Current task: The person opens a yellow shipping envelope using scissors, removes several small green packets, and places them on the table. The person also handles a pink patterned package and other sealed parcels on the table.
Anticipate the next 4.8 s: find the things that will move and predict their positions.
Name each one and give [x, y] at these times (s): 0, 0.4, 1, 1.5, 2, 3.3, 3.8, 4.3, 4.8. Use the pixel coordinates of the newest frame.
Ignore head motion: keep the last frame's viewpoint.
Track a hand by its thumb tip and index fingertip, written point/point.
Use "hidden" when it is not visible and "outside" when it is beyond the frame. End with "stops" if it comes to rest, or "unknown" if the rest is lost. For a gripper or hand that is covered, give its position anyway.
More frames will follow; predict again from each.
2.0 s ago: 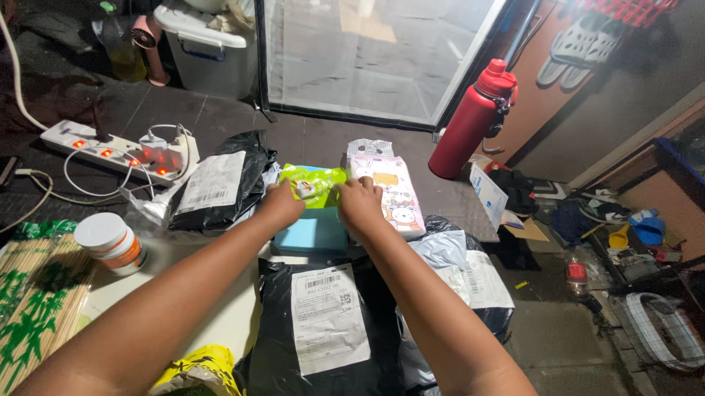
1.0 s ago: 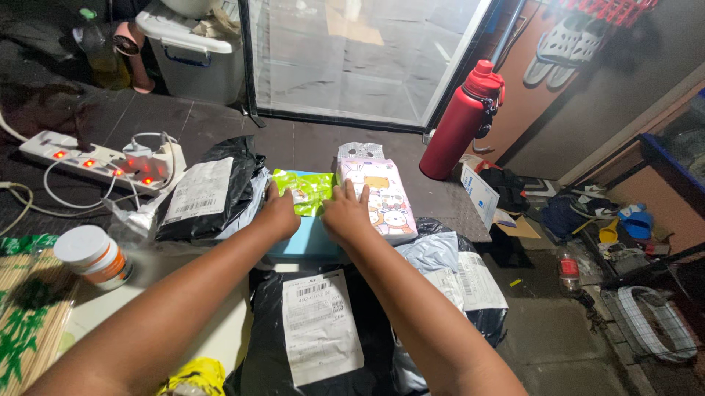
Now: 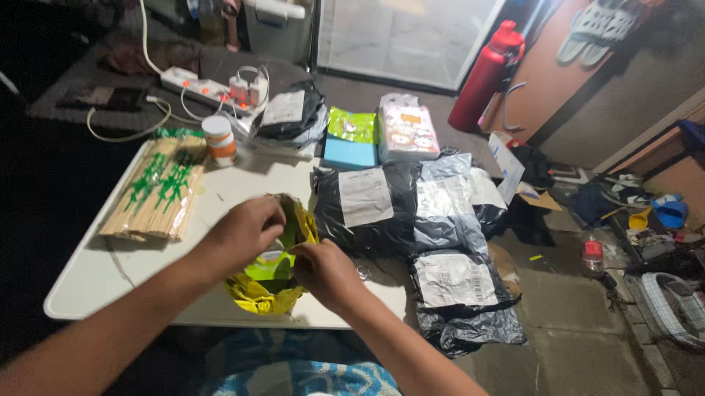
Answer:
small green packet: [272, 261] [289, 261] [329, 245] [333, 264] [334, 263] [346, 263] [356, 250] [359, 251] [352, 243]
left hand: [282, 230]/[279, 222] [277, 247]/[275, 231] [327, 243]/[325, 220] [327, 248]/[335, 242] [340, 239]/[340, 240] [341, 249]/[333, 238] [335, 226]/[332, 242] [339, 229]/[332, 240] [337, 241]/[341, 237]
right hand: [299, 272]/[294, 256] [310, 264]/[309, 251] [352, 277]/[355, 242] [345, 279]/[344, 253] [343, 277]/[346, 249] [375, 236]/[373, 242] [397, 223]/[387, 229] [407, 229]/[396, 229] [399, 235]/[384, 235]

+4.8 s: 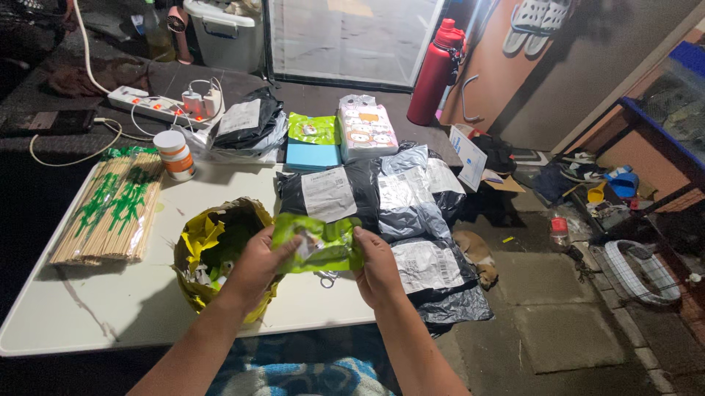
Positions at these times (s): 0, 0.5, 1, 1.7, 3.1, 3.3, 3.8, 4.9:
small green packet: [317, 243] [319, 239] [318, 240] [321, 235] [315, 134] [315, 135] [310, 134] [312, 145]
small green packet: hidden hidden hidden hidden hidden hidden [226, 279] [261, 260]
left hand: [297, 241]/[303, 237] [308, 248]/[307, 232] [308, 250]/[305, 236] [295, 229]/[303, 226] [299, 159]/[297, 154] [301, 158]/[298, 156] [301, 156]/[298, 151] [252, 267]/[254, 245]
right hand: [360, 229]/[346, 231] [344, 240]/[338, 236] [346, 240]/[337, 238] [364, 231]/[349, 232] [344, 142]/[340, 141] [342, 151]/[342, 154] [342, 146]/[335, 142] [263, 259]/[256, 248]

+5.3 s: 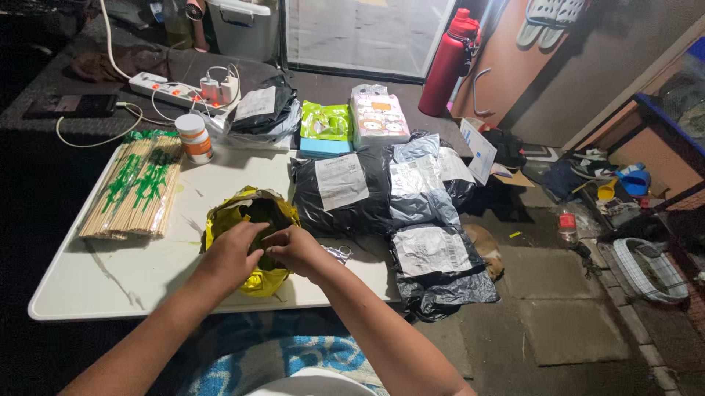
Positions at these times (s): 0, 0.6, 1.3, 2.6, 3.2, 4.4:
small green packet: [264, 236] [277, 235] [309, 216] [300, 198] [302, 225] [311, 245]
left hand: [263, 252]/[265, 223] [269, 232]/[259, 199] [298, 203]/[302, 206] [264, 172]/[266, 177] [285, 184]/[283, 199] [312, 225]/[310, 217]
right hand: [268, 251]/[262, 246] [300, 243]/[300, 234] [327, 220]/[326, 218] [307, 235]/[306, 238] [323, 214]/[319, 223] [336, 214]/[335, 204]

